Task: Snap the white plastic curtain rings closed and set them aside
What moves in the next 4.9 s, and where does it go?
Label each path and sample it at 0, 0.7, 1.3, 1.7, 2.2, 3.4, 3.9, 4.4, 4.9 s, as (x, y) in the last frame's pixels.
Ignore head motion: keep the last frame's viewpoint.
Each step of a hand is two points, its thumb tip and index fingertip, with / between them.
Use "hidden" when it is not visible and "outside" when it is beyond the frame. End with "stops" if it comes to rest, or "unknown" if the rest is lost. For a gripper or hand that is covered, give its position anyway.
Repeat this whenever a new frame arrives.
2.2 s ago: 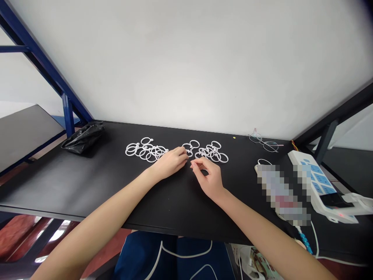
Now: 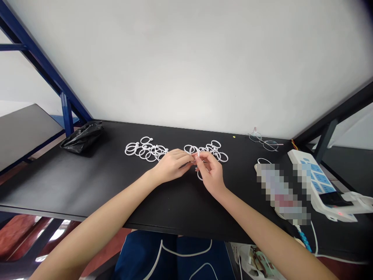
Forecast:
white plastic curtain ring: (196, 157) (196, 156) (196, 158) (195, 159) (194, 160) (190, 159) (191, 162) (189, 164) (182, 153)
left hand: (190, 162)/(194, 163) (191, 161)/(191, 165) (190, 164)/(190, 167) (190, 163)/(190, 166) (187, 162)/(187, 164) (191, 160)/(187, 158) (194, 174)/(200, 156) (194, 171)/(197, 170) (188, 157)/(189, 157)
right hand: (196, 158)/(194, 159) (195, 159)/(193, 159) (192, 161)/(196, 151) (190, 163)/(192, 152) (190, 164)/(191, 153) (193, 161)/(189, 164) (194, 165)/(189, 159) (196, 164)/(194, 167) (197, 160)/(194, 155)

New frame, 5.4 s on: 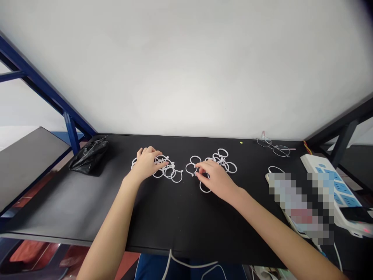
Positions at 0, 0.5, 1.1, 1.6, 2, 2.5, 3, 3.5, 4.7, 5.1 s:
white plastic curtain ring: (195, 160) (195, 160) (201, 170) (205, 167) (203, 172) (208, 169) (215, 164) (214, 165) (194, 174) (193, 174)
white plastic curtain ring: (191, 169) (191, 169) (194, 167) (197, 174) (195, 165) (183, 175) (197, 191) (201, 195) (198, 200) (198, 200)
left hand: (168, 162)/(163, 157) (171, 157)/(168, 152) (191, 173)/(198, 162) (200, 180)/(198, 181) (195, 168)/(194, 171) (192, 165)/(197, 166) (202, 194)/(207, 191) (202, 188)/(205, 185) (201, 182)/(200, 170) (201, 181)/(199, 173)
right hand: (198, 172)/(193, 170) (198, 173)/(199, 180) (198, 177)/(196, 178) (205, 178)/(204, 178) (208, 178)/(207, 183) (211, 177)/(210, 182) (214, 174)/(213, 173) (211, 175)/(212, 174) (194, 184)/(194, 187) (194, 182)/(194, 190)

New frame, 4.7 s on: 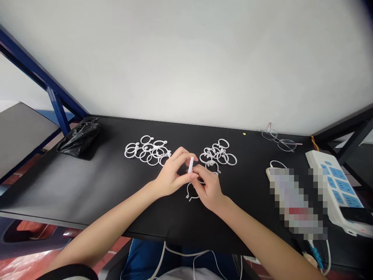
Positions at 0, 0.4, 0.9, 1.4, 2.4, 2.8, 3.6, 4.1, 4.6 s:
white plastic curtain ring: (191, 165) (190, 164) (191, 163) (177, 153) (180, 154) stops
white plastic curtain ring: (193, 191) (193, 191) (193, 191) (192, 190) (195, 174) (197, 170) (196, 171) (188, 177) (186, 176)
left hand: (198, 175)/(198, 161) (199, 174)/(198, 164) (198, 171)/(196, 163) (185, 152)/(173, 158) (182, 151)/(183, 144) (194, 171)/(196, 171) (191, 167)/(196, 166) (191, 167)/(197, 163) (192, 167)/(197, 160)
right hand: (191, 175)/(190, 178) (191, 174)/(191, 181) (192, 172)/(190, 178) (194, 185)/(187, 186) (202, 173)/(211, 184) (203, 171)/(212, 184) (198, 173)/(204, 181) (191, 175)/(194, 176) (186, 176)/(184, 171)

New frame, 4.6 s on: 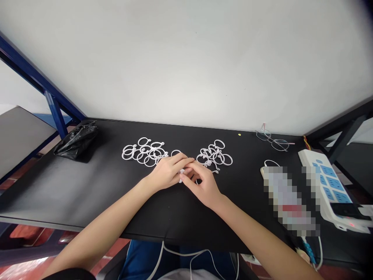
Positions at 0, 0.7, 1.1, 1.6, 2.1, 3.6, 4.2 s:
white plastic curtain ring: (182, 176) (188, 171) (190, 168) (187, 173) (188, 172) (173, 159) hidden
left hand: (188, 167)/(193, 160) (184, 164)/(194, 161) (191, 173)/(198, 168) (197, 186)/(188, 175) (197, 184)/(185, 176) (182, 160)/(175, 152) (191, 174)/(193, 171)
right hand: (182, 176)/(180, 171) (190, 169)/(186, 168) (192, 170)/(189, 168) (191, 171)/(189, 170) (191, 170)/(188, 170) (186, 180)/(178, 186) (192, 176)/(186, 185)

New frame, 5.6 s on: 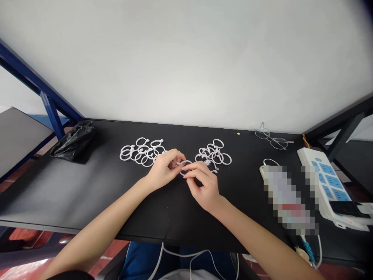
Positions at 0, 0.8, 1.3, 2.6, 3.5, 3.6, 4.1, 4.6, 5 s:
left hand: (184, 163)/(183, 163) (181, 162)/(183, 161) (181, 166)/(187, 165) (192, 180)/(195, 177) (192, 181)/(193, 178) (192, 181)/(191, 178) (193, 174)/(183, 177) (189, 172)/(189, 166) (184, 168)/(185, 160)
right hand: (191, 174)/(184, 181) (191, 174)/(184, 180) (185, 174)/(181, 173) (186, 172)/(188, 177) (188, 171)/(188, 177) (188, 171)/(187, 176) (191, 169)/(186, 171) (201, 161)/(195, 158) (202, 164)/(192, 161)

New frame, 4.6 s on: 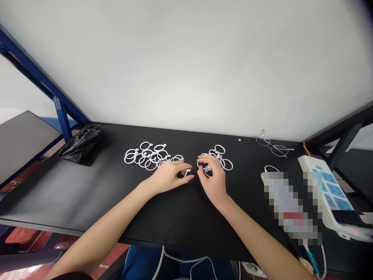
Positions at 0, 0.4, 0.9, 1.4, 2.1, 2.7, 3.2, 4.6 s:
white plastic curtain ring: (184, 172) (181, 169) (178, 168) (178, 166) (180, 171) hidden hidden hidden
white plastic curtain ring: (202, 164) (202, 164) (200, 169) (200, 168) (202, 168) (192, 176) (193, 174) (188, 180)
left hand: (192, 176)/(191, 171) (186, 172)/(187, 165) (184, 171)/(183, 163) (182, 169)/(180, 159) (193, 179)/(192, 156) (194, 178)/(194, 170) (197, 183)/(200, 167) (196, 176)/(191, 184)
right hand: (203, 166)/(197, 163) (204, 169)/(194, 166) (199, 169)/(192, 168) (200, 164)/(194, 163) (202, 160)/(200, 170) (192, 169)/(197, 172) (193, 168)/(194, 174) (199, 173)/(201, 189)

